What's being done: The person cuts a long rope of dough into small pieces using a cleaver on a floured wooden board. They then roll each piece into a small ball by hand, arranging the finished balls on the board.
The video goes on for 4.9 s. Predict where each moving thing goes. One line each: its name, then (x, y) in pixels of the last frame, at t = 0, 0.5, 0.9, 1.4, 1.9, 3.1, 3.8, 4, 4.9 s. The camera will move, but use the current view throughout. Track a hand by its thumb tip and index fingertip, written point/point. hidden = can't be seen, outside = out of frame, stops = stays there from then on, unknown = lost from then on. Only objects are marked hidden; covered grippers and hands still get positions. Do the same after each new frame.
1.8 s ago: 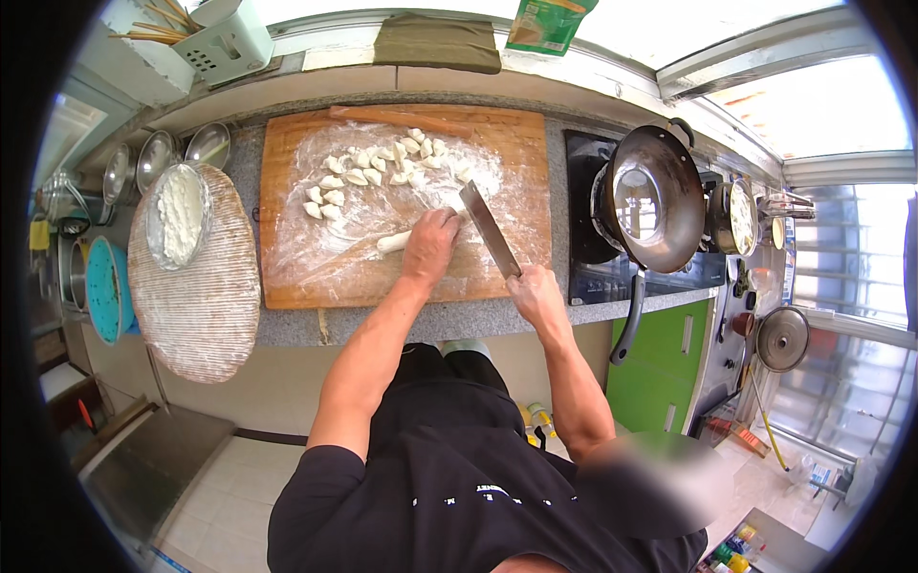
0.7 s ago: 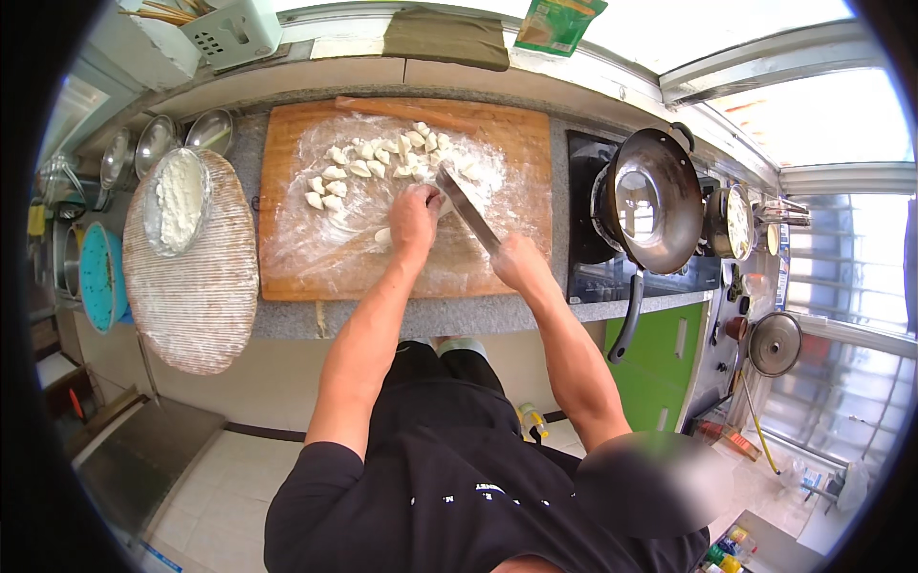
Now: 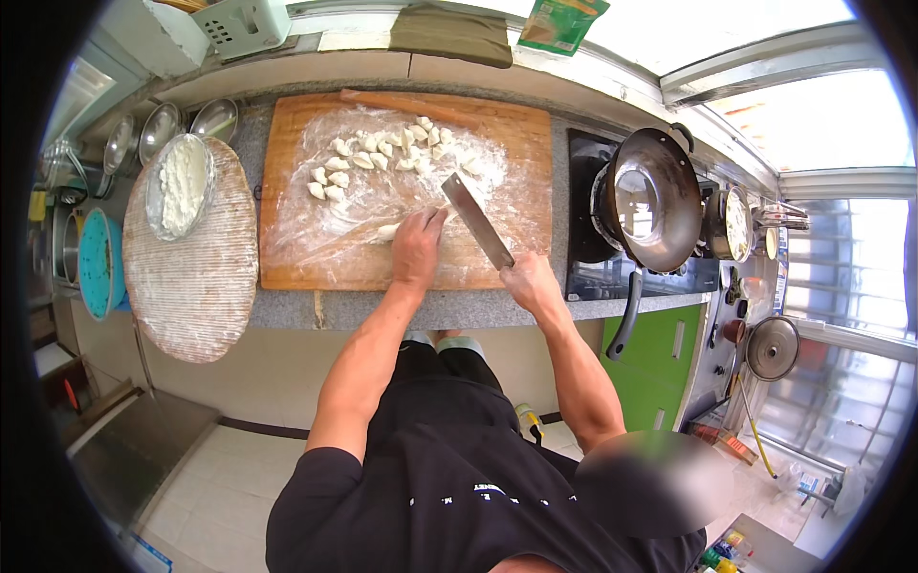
steel cleaver: (483, 229) (476, 233) (461, 208) (457, 217) (445, 204) (423, 216) (407, 201) (420, 223) (403, 217)
long dough rope: (412, 225) (408, 226) (408, 218) (395, 211) (400, 220) (373, 217) (372, 227) (378, 232) (364, 231)
left hand: (437, 227)/(442, 211) (436, 229)/(442, 213) (422, 216)/(420, 201) (414, 199)/(410, 197) (414, 228)/(415, 212) (384, 212)/(379, 206) (385, 236)/(383, 221) (388, 243)/(389, 231) (369, 233)/(363, 224)
right hand: (506, 270)/(507, 269) (503, 272)/(506, 273) (481, 241)/(486, 245) (490, 251)/(495, 252) (469, 240)/(474, 242) (461, 246)/(463, 249) (436, 237)/(441, 241) (455, 258)/(462, 260) (436, 252)/(439, 254)

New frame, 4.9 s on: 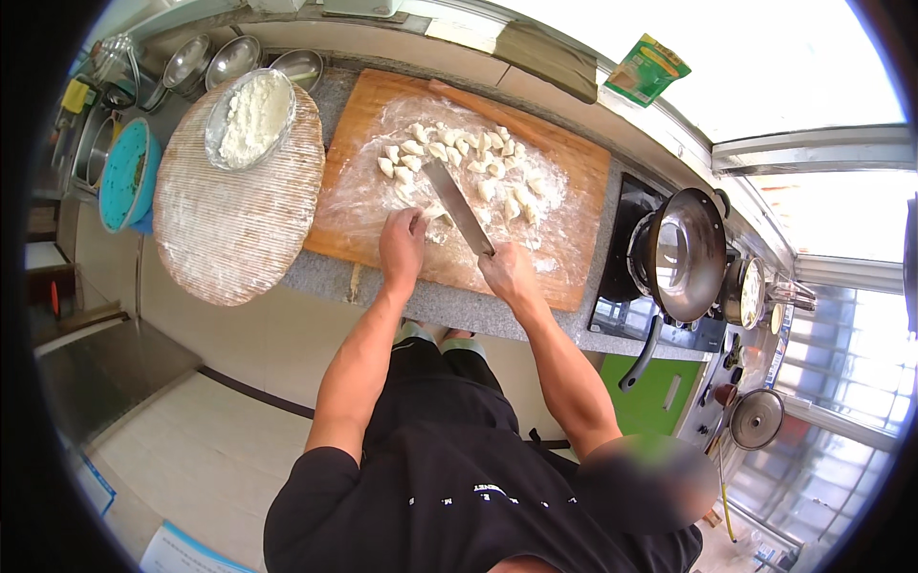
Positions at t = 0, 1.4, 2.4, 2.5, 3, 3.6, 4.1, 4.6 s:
steel cleaver: (463, 215) (582, 202) stops
pile of small dough pieces: (462, 160) (462, 160) (475, 157) (467, 157) (484, 167) (472, 167) (478, 172) (465, 170)
left hand: (422, 222)/(419, 212) (417, 218)/(416, 198) (437, 213)/(426, 179) (428, 199)/(410, 164) (455, 208)/(461, 177) (443, 227)/(435, 182) (426, 191)/(412, 159) (445, 240)/(448, 200)
right hand: (485, 256)/(486, 259) (564, 246)/(580, 222) (476, 166)/(496, 135) (458, 169)/(475, 135) (469, 181)/(499, 155) (458, 223)/(474, 193) (483, 215)/(502, 185) (462, 175)/(469, 147)

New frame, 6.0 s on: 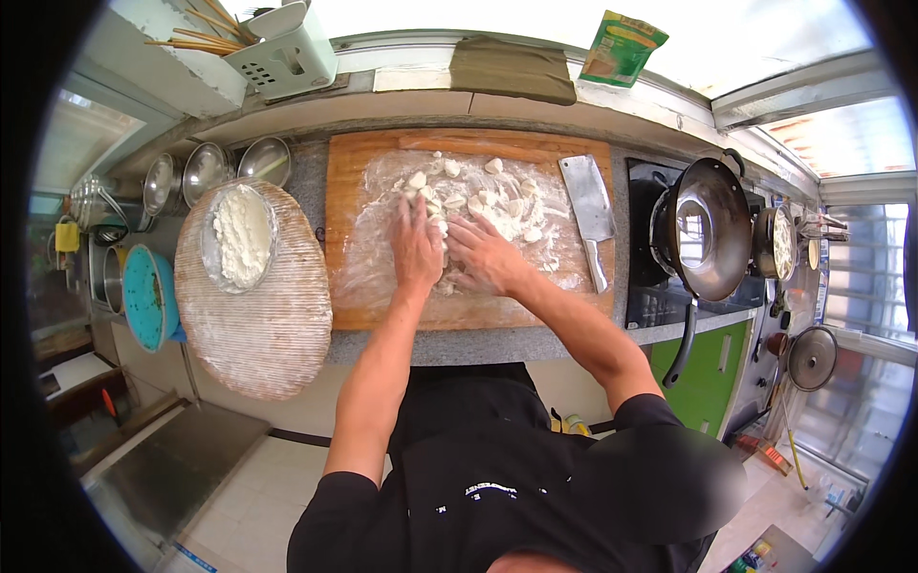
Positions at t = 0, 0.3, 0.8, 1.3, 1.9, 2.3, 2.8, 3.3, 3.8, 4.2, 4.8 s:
pile of small dough pieces: (468, 211) (468, 220) (455, 213) (458, 228) (469, 230) (475, 237) (453, 235) (463, 234) (454, 241) (445, 234) (460, 216)
small dough piece: hidden hidden hidden (612, 192) (627, 202) (584, 197) hidden hidden hidden hidden hidden
left hand: (439, 224)/(414, 197) (452, 262)/(439, 224) (459, 254)/(437, 216) (454, 197)/(441, 162) (454, 195)/(452, 170) (472, 246)/(479, 217) (427, 223)/(418, 193) (455, 187)/(454, 163) (420, 246)/(406, 216) (438, 272)/(413, 233) (452, 261)/(437, 222)
right hand: (454, 274)/(446, 234) (491, 239)/(492, 201) (461, 257)/(454, 214) (470, 210)/(484, 172) (624, 206)/(626, 199) (575, 201)/(573, 191) (444, 233)/(442, 190) (495, 199)/(507, 171) (475, 270)/(486, 229) (477, 234)/(482, 190) (482, 224)/(488, 179)

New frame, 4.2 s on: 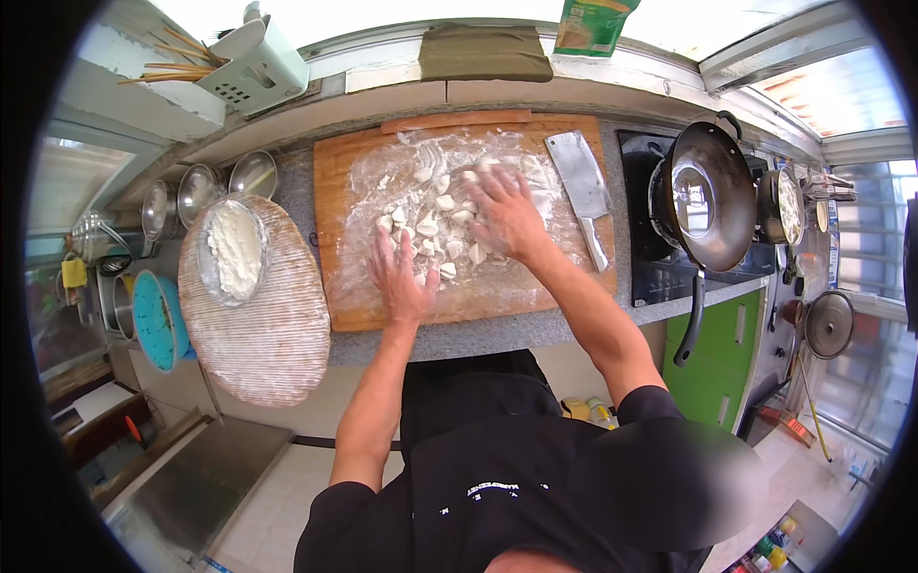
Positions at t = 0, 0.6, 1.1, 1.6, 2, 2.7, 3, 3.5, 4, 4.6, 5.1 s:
pile of small dough pieces: (438, 226) (451, 207) (453, 194) (442, 206) (456, 192) (477, 191) (488, 207) (462, 221) (465, 217) (441, 223) (463, 201)
left hand: (434, 265)/(405, 229) (448, 253)/(429, 215) (465, 230)/(443, 196) (418, 244)/(393, 215) (449, 254)/(432, 215) (459, 167)/(442, 132) (481, 195)/(481, 175) (441, 196)/(425, 163) (456, 208)/(455, 193) (444, 250)/(422, 217) (430, 232)/(411, 198)
right hand: (469, 223)/(470, 179) (474, 212)/(475, 167) (466, 241)/(450, 193) (439, 264)/(424, 219) (466, 249)/(464, 204) (500, 203)/(507, 162) (504, 201)/(518, 167) (479, 227)/(473, 187) (461, 224)/(459, 180) (436, 245)/(433, 197) (442, 259)/(433, 213)

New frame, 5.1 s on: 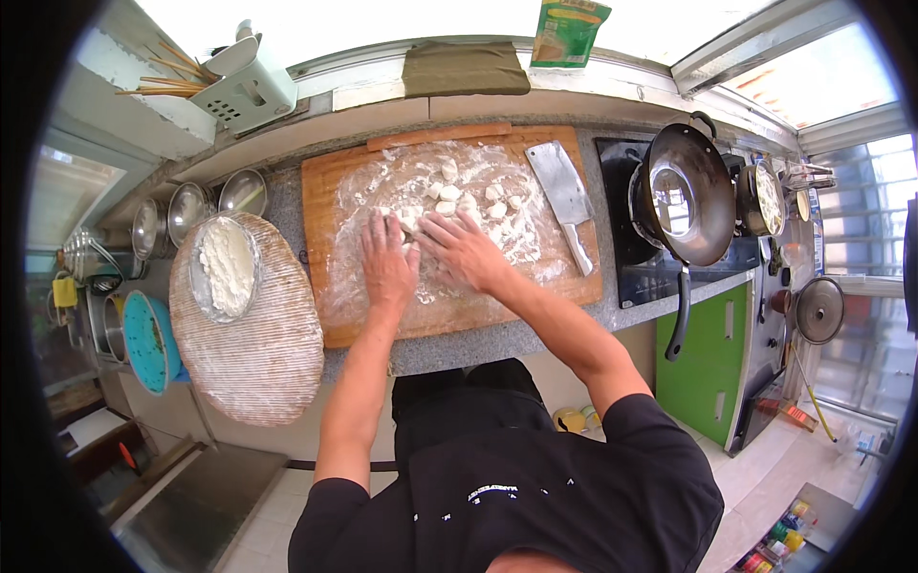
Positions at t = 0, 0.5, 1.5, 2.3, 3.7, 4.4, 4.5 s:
pile of small dough pieces: (448, 215) (446, 216) (429, 217) (429, 213) (427, 239) (417, 221) (419, 220)
left hand: (416, 247)/(396, 215) (450, 292)/(431, 251) (405, 234)/(378, 208) (409, 243)/(391, 213) (434, 275)/(403, 240) (416, 263)/(406, 228) (416, 264)/(406, 229)
right hand: (429, 273)/(419, 229) (444, 274)/(444, 222) (465, 189)/(471, 152) (427, 235)/(436, 190) (440, 210)/(435, 170) (489, 183)/(487, 159) (492, 177)/(491, 153)

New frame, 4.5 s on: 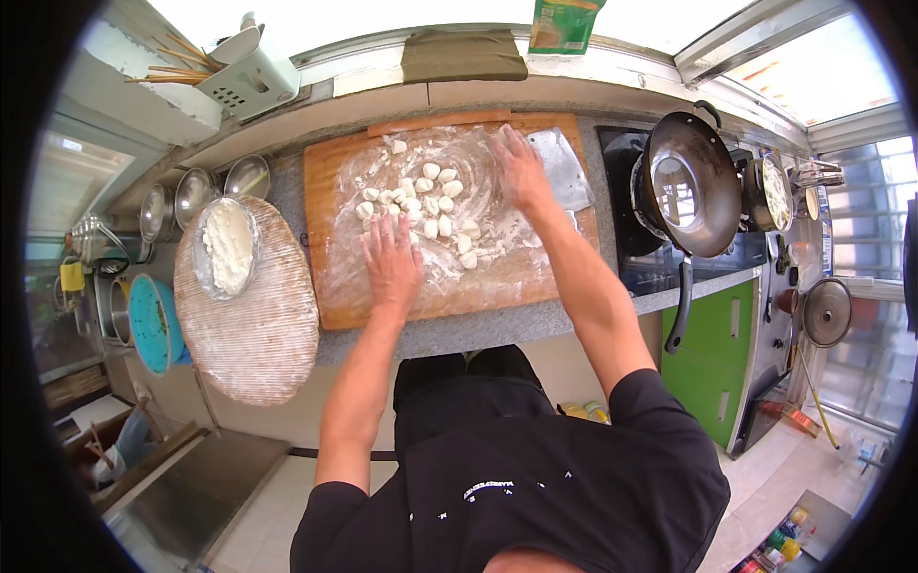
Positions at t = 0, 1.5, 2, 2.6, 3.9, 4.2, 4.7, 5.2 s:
small dough piece: hidden (488, 250) (505, 241) (500, 237) (505, 243) (497, 244) (502, 240) (502, 222)
small dough piece: hidden hidden hidden (436, 258) (459, 257) (458, 259) (467, 260) (467, 260)
left hand: (416, 249)/(406, 214) (460, 263)/(456, 250) (449, 262)/(439, 249) (439, 260)/(433, 249) (460, 260)/(454, 247) (450, 261)/(448, 247) (434, 252)/(424, 235) (456, 223)/(449, 202)
right hand: (493, 163)/(491, 139) (479, 257)/(481, 248) (514, 229)/(516, 219) (465, 216)/(489, 179) (503, 209)/(514, 187) (457, 226)/(481, 184) (502, 241)/(510, 217) (498, 217)/(499, 208)

